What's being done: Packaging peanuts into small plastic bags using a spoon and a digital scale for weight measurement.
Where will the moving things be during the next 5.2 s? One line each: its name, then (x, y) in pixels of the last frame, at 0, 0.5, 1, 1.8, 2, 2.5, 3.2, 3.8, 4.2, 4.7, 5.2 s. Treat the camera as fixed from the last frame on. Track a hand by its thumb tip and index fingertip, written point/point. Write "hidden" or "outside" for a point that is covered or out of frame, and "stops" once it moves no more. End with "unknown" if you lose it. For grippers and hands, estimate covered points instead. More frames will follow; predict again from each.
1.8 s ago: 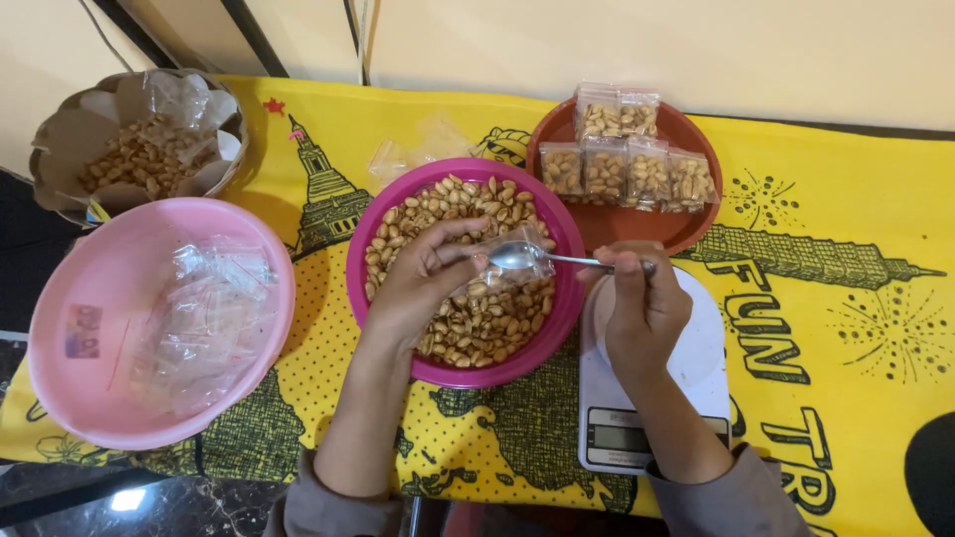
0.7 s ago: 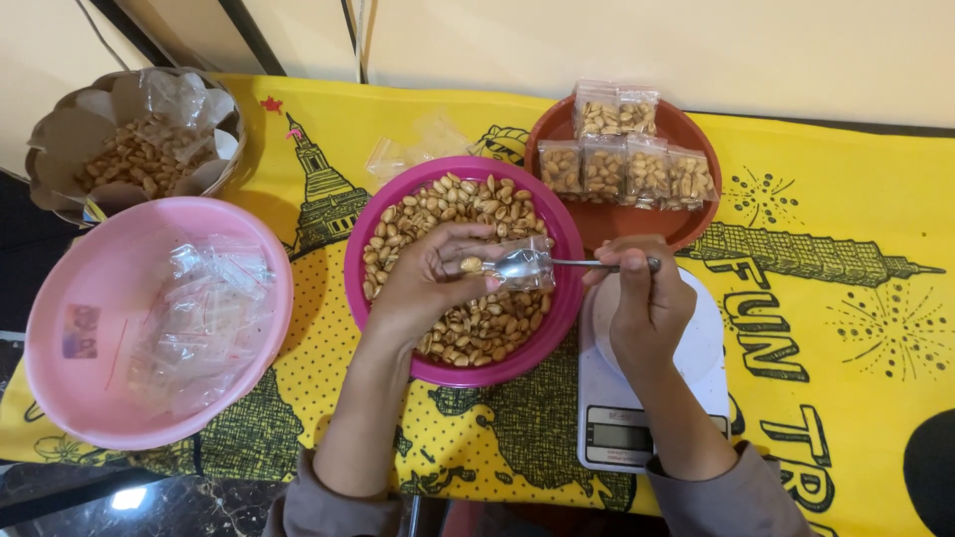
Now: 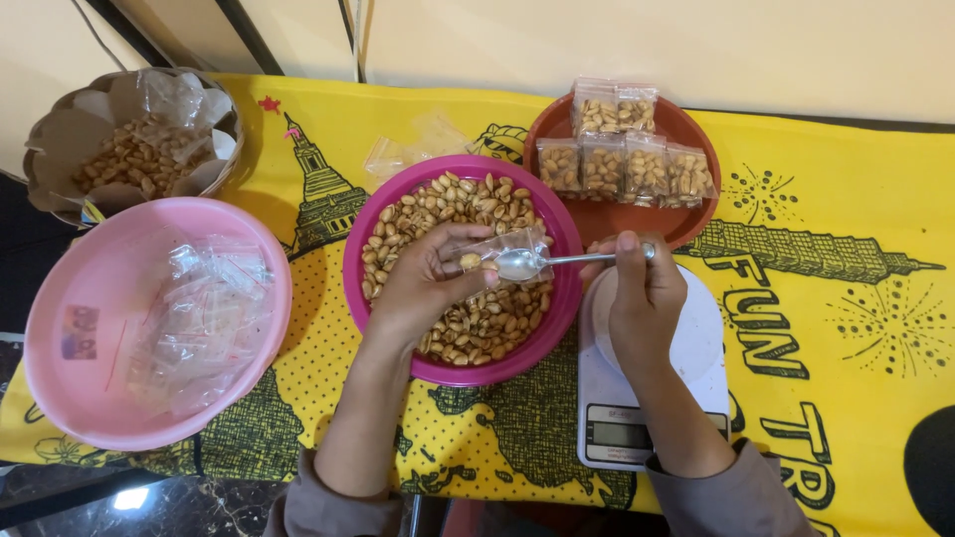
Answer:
metal spoon: (571, 258) (568, 261) (552, 274) (565, 259) (569, 258) (569, 261) (565, 262) (563, 257) stops
left hand: (495, 284)/(487, 231) (495, 274)/(491, 231) (488, 275)/(482, 242) (493, 264)/(483, 240) (484, 257)/(480, 239) (486, 260)/(481, 234) (492, 263)/(493, 238) (482, 262)/(474, 228) (476, 255)/(469, 229) stops
right hand: (637, 235)/(599, 255) (626, 240)/(595, 256) (581, 272)/(572, 276) (626, 256)/(597, 265) (632, 256)/(601, 264) (637, 256)/(603, 265) (625, 243)/(591, 259) (625, 241)/(595, 256) (636, 244)/(605, 259) (641, 237)/(609, 251) (634, 250)/(603, 261)

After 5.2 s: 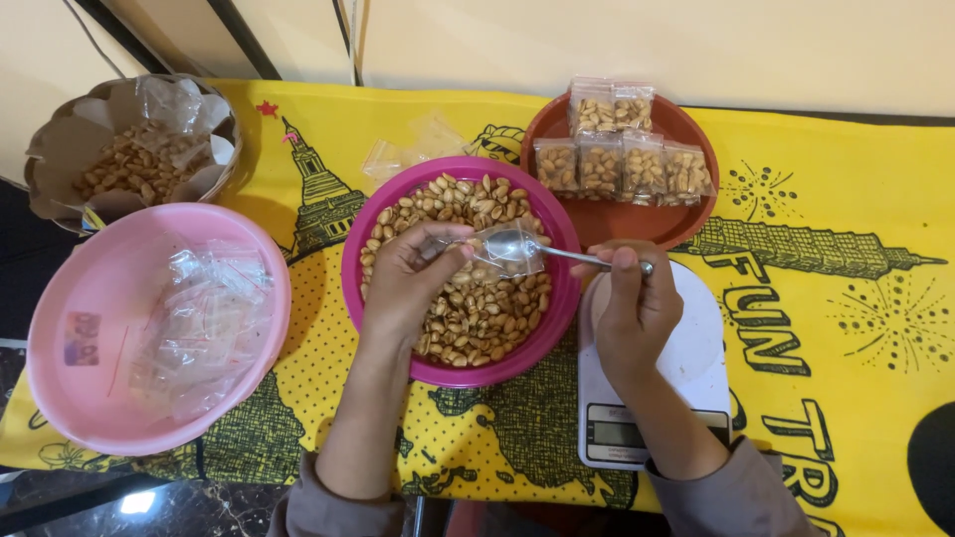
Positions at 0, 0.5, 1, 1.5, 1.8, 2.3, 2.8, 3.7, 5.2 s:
metal spoon: (563, 254) (559, 260) (555, 261) (555, 270) (553, 272) (556, 271) (558, 271) (568, 255) (566, 259)
right hand: (631, 250)/(600, 261) (621, 257)/(595, 269) (622, 262)/(594, 270) (611, 274)/(586, 283) (605, 278)/(586, 286) (602, 285)/(596, 278) (609, 279)/(598, 275) (637, 258)/(605, 269) (646, 265)/(606, 264)

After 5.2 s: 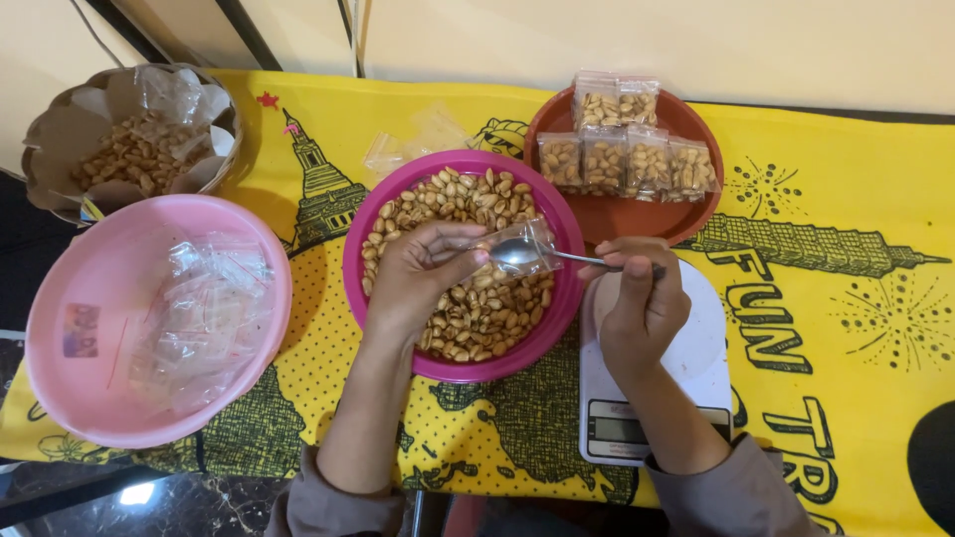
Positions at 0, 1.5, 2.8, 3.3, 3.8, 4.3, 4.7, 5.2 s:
left hand: (487, 259)/(480, 230) (476, 251)/(482, 237) (456, 238)/(473, 212) (463, 241)/(473, 233) (463, 244)/(474, 237) (468, 242)/(475, 235) (459, 233)/(468, 231) (483, 257)/(476, 235)
right hand: (650, 263)/(610, 262) (649, 260)/(608, 256) (632, 250)/(597, 250) (616, 253)/(581, 256) (615, 255)/(581, 255) (614, 256)/(583, 255) (632, 253)/(598, 250) (648, 257)/(608, 259)

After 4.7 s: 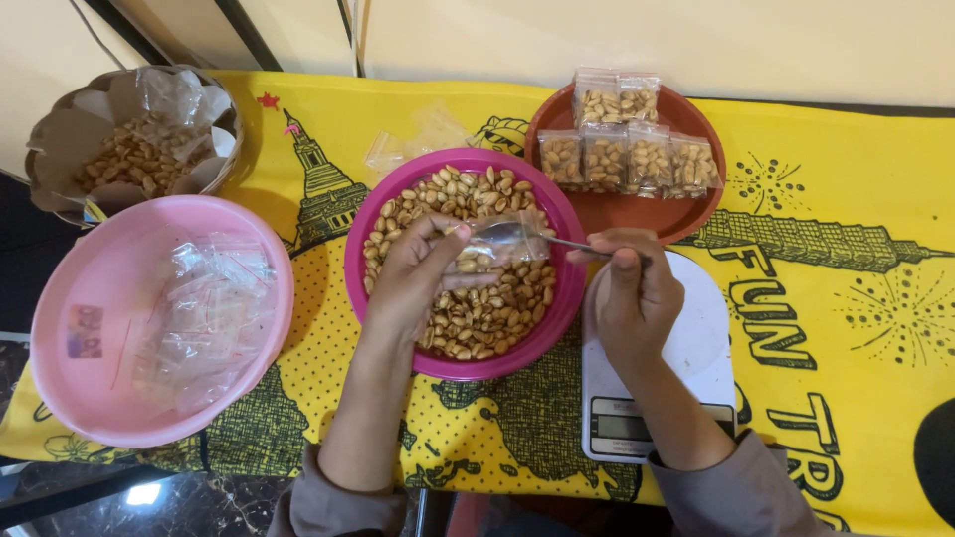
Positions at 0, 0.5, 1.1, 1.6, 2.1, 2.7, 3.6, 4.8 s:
metal spoon: (555, 242) (572, 253) (563, 252) (561, 247) (546, 263) (596, 213) (523, 285) (577, 241)
small clear plastic zip bag: (500, 243) (499, 246) (501, 248) (501, 248) (488, 288) (462, 263) (421, 230) (447, 262)
left hand: (459, 231)/(468, 229) (483, 255)/(475, 233) (474, 242)/(481, 234) (466, 239)/(479, 240) (440, 214)/(483, 267) (446, 224)/(470, 238) (383, 201)/(403, 209) (433, 222)/(456, 223)
right hand: (632, 249)/(599, 247) (648, 253)/(609, 256) (633, 256)/(595, 256) (638, 253)/(599, 254) (627, 236)/(586, 251) (688, 221)/(645, 219) (558, 248)/(545, 263) (646, 220)/(614, 239)

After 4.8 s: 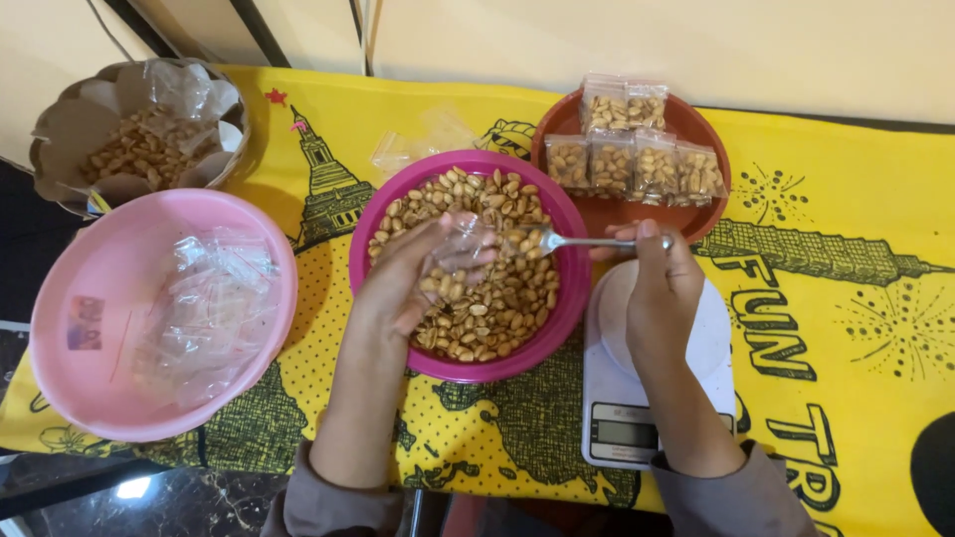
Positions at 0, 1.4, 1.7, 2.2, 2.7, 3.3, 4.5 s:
metal spoon: (585, 242) (572, 258) (547, 278) (548, 275) (582, 247) (550, 281) (555, 281)
small clear plastic zip bag: (454, 260) (478, 284) (482, 293) (484, 299) (459, 253) stops
left hand: (441, 219)/(464, 220) (479, 235)/(501, 246) (489, 251)/(505, 262) (493, 261)/(510, 277) (438, 211)/(462, 222) stops
right hand: (656, 222)/(622, 240) (641, 264)/(600, 262) (600, 277)/(569, 275) (608, 262)/(571, 272) (640, 224)/(616, 234) (583, 232)/(565, 257) (589, 230)/(568, 259)

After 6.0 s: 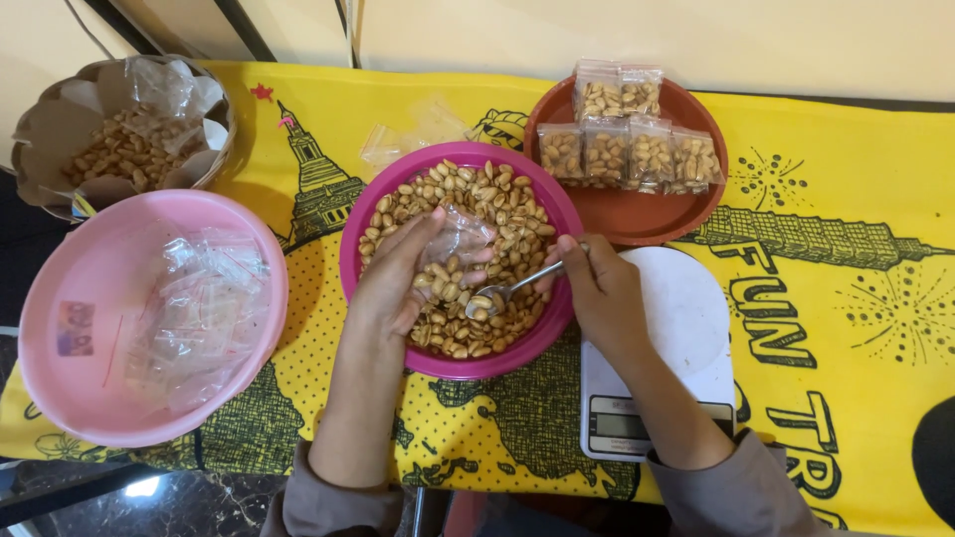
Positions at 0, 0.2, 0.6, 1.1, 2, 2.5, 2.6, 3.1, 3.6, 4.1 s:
metal spoon: (527, 280) (543, 271) (541, 276) (544, 282) (575, 269) (589, 245) (585, 248) (567, 256) (549, 260) (581, 248)
small clear plastic zip bag: (454, 254) (453, 255) (452, 256) (455, 257) (463, 271) (473, 287) (472, 287) (475, 291) (481, 286) (494, 268)
left hand: (433, 212)/(448, 226) (432, 210)/(451, 225) (433, 212)/(451, 221) (434, 213)/(457, 218) (456, 231)/(473, 239) (478, 250)/(493, 264) (479, 249)/(495, 263) (477, 244)/(494, 264) (496, 258)/(513, 249) (497, 288)/(514, 247)
right hand: (557, 238)/(544, 259) (581, 226)/(560, 253) (568, 232)/(553, 261) (575, 229)/(558, 262) (635, 218)/(606, 249) (657, 207)/(622, 235) (651, 211)/(616, 238) (626, 219)/(594, 247) (607, 237)/(576, 250) (659, 246)/(616, 250)

